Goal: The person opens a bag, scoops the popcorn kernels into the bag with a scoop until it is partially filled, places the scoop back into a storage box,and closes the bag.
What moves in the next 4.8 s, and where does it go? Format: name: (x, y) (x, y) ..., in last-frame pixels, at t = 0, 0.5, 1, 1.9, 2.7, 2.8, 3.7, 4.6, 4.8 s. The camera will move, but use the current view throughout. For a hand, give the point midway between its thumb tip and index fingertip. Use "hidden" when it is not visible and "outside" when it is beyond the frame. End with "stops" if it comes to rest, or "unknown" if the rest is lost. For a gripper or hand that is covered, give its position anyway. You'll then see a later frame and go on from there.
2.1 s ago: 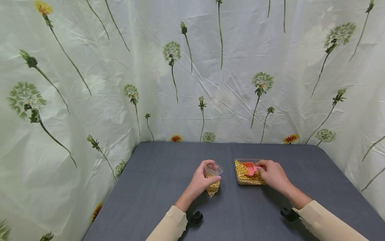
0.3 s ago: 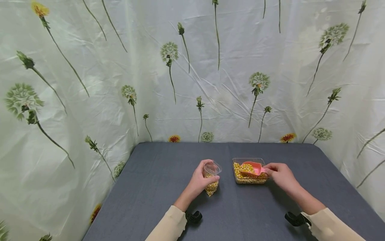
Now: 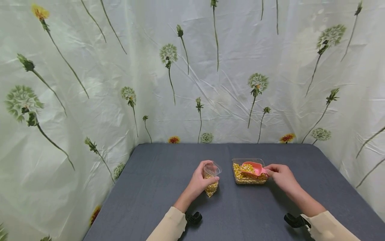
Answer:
pink plastic scoop: (256, 169) (257, 169) (257, 169) (255, 166) (249, 163) (248, 163) (238, 164) (225, 168) (224, 168)
right hand: (264, 172) (265, 173) (265, 173) (263, 169) (258, 165) (257, 165) (248, 165) (234, 168) (233, 168)

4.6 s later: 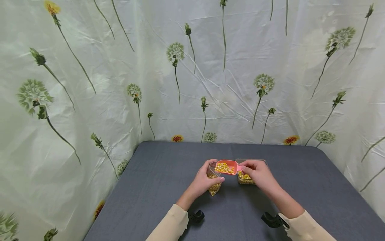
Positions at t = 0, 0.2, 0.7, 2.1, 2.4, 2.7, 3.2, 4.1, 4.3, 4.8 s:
pink plastic scoop: (229, 167) (229, 167) (227, 168) (224, 166) (224, 166) (223, 167) (223, 167) (248, 162) (253, 163) (262, 169)
right hand: (238, 168) (237, 167) (235, 167) (232, 165) (232, 164) (231, 166) (230, 167) (256, 161) (261, 162) (268, 166)

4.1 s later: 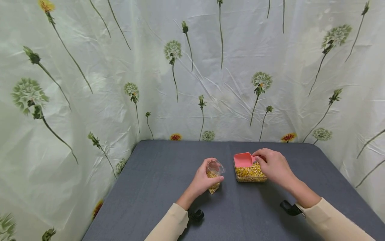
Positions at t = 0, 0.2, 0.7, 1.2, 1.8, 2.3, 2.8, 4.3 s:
pink plastic scoop: (245, 160) (251, 161) (260, 167) (257, 169) (249, 167) (250, 168) (255, 167) (255, 161)
right hand: (254, 159) (259, 159) (265, 164) (263, 167) (255, 166) (257, 168) (262, 169) (263, 163)

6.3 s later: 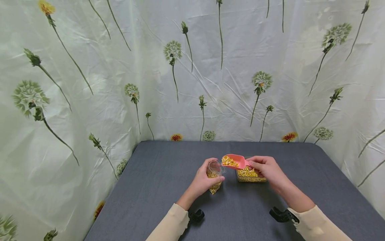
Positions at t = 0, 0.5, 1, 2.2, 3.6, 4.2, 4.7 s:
pink plastic scoop: (237, 162) (232, 165) (229, 167) (225, 165) (251, 166) (261, 165) (248, 165)
right hand: (246, 162) (241, 165) (237, 165) (231, 166) (259, 165) (269, 164) (256, 165)

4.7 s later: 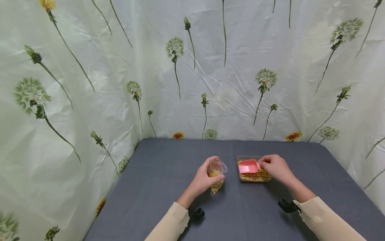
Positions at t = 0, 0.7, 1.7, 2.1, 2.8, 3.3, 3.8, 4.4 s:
right hand: (259, 165) (258, 163) (257, 160) (244, 166) (228, 176) (220, 177) (218, 181) (224, 176)

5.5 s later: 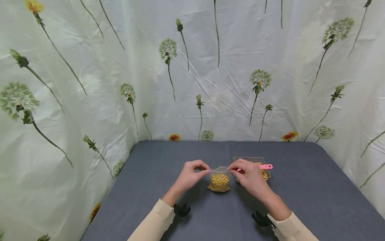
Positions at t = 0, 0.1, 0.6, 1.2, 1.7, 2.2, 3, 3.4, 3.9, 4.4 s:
left hand: (209, 172) (209, 173) (209, 173) (210, 174) (213, 174) (214, 174) (216, 176) (218, 177) (214, 177) (209, 177)
right hand: (228, 173) (228, 173) (226, 169) (227, 173) (227, 177) (223, 177) (220, 177) (219, 177) (222, 178) (230, 177)

